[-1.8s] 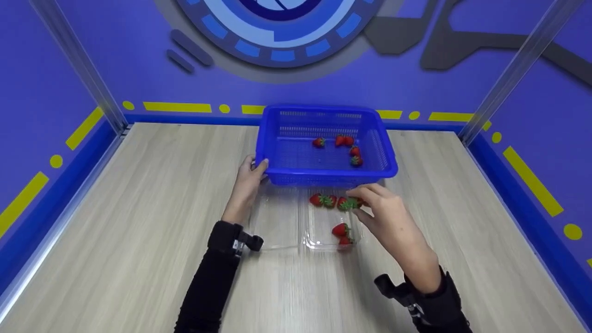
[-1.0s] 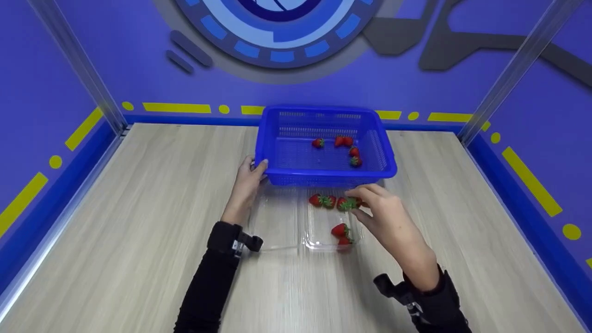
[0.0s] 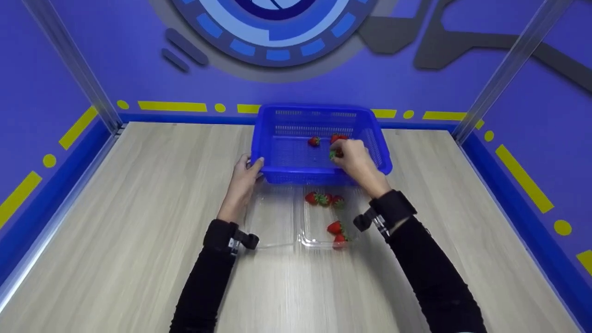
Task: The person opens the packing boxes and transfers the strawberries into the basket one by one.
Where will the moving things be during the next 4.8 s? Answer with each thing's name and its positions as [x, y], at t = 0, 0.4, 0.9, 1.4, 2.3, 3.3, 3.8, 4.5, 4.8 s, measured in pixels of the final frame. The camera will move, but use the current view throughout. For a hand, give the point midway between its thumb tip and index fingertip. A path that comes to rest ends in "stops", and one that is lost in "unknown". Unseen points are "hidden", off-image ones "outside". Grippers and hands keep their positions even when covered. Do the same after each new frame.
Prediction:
red strawberry: [324, 199] [324, 199] [324, 199] [324, 199] [324, 199] [322, 201] [321, 210] stops
right hand: [335, 157] [336, 160] [339, 162] [338, 160] [325, 196] [323, 208] [325, 217] stops

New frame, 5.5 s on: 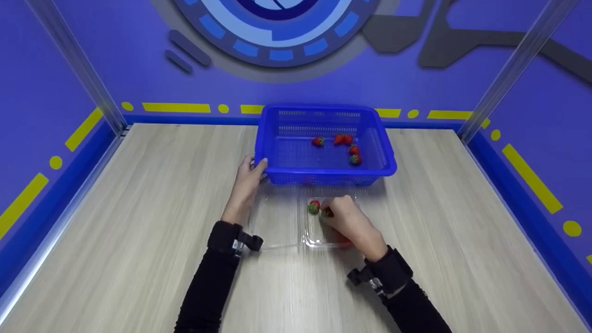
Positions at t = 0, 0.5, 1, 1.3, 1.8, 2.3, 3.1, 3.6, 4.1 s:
red strawberry: [327, 214] [344, 197] [353, 195] [353, 195] [353, 195] [348, 179] [350, 155] [350, 158] [314, 150]
right hand: [327, 219] [339, 204] [350, 200] [350, 200] [351, 200] [343, 182] [348, 159] stops

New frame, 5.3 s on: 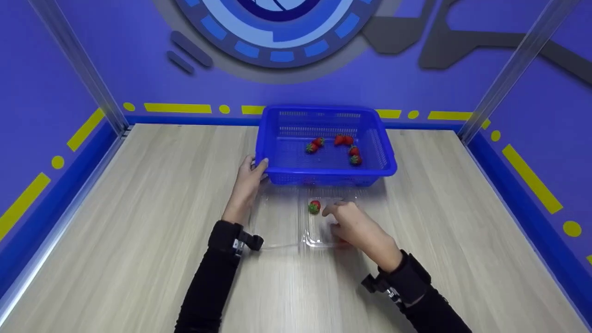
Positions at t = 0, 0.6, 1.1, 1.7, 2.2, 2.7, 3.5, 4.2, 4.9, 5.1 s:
red strawberry: hidden [333, 227] [330, 225] [330, 225] [329, 224] [335, 211] [341, 208] [342, 205] [347, 159] [347, 159]
right hand: [333, 223] [334, 224] [336, 230] [337, 230] [334, 230] [337, 218] [342, 217] [341, 212] [346, 163] [346, 163]

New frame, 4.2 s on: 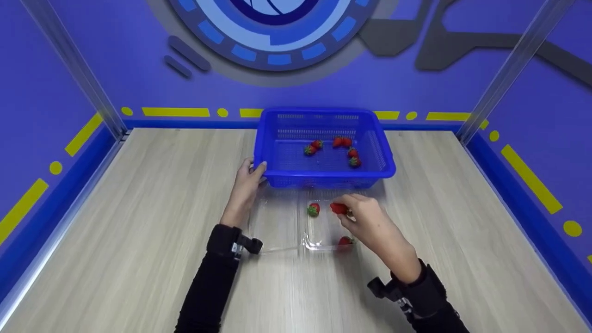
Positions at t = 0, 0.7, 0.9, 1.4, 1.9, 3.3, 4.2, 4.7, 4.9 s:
red strawberry: [339, 208] [344, 162] [344, 161] [345, 160] [300, 162] stops
red strawberry: [339, 208] [339, 208] [339, 208] [339, 208] [339, 208] hidden [328, 216] stops
right hand: [340, 215] [344, 165] [344, 165] [346, 165] [347, 166] [336, 208] [331, 222] stops

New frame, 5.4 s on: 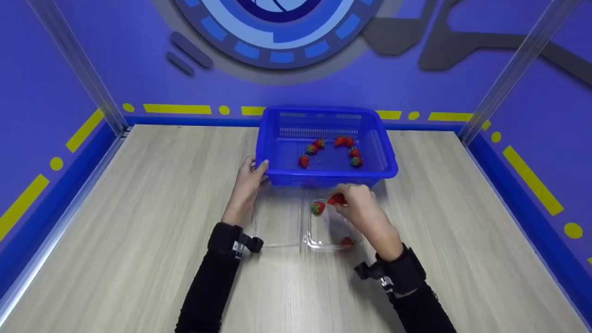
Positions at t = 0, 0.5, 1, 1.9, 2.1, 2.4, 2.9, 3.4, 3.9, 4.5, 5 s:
red strawberry: [337, 199] [343, 193] [343, 194] [347, 160] [347, 160] [343, 166] [312, 162] stops
right hand: [336, 206] [343, 199] [342, 198] [347, 163] [347, 164] [347, 164] [348, 165] [338, 178] [320, 210] [318, 215] [321, 219]

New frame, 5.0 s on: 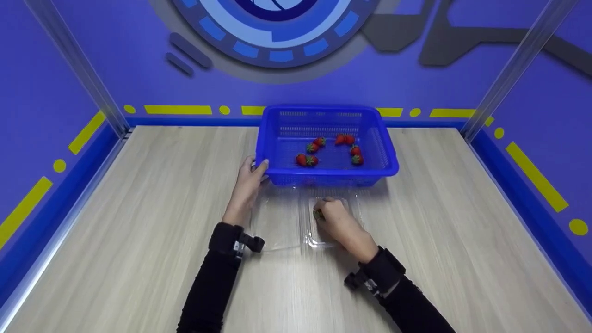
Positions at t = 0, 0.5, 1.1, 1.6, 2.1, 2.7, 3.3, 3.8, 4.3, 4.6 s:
red strawberry: [319, 215] [321, 214] [321, 215] [331, 202] [339, 199] [337, 200] [336, 174] [346, 156] [346, 156] [329, 168]
right hand: [322, 218] [324, 219] [324, 219] [331, 207] [336, 204] [336, 204] [336, 178] [347, 161] stops

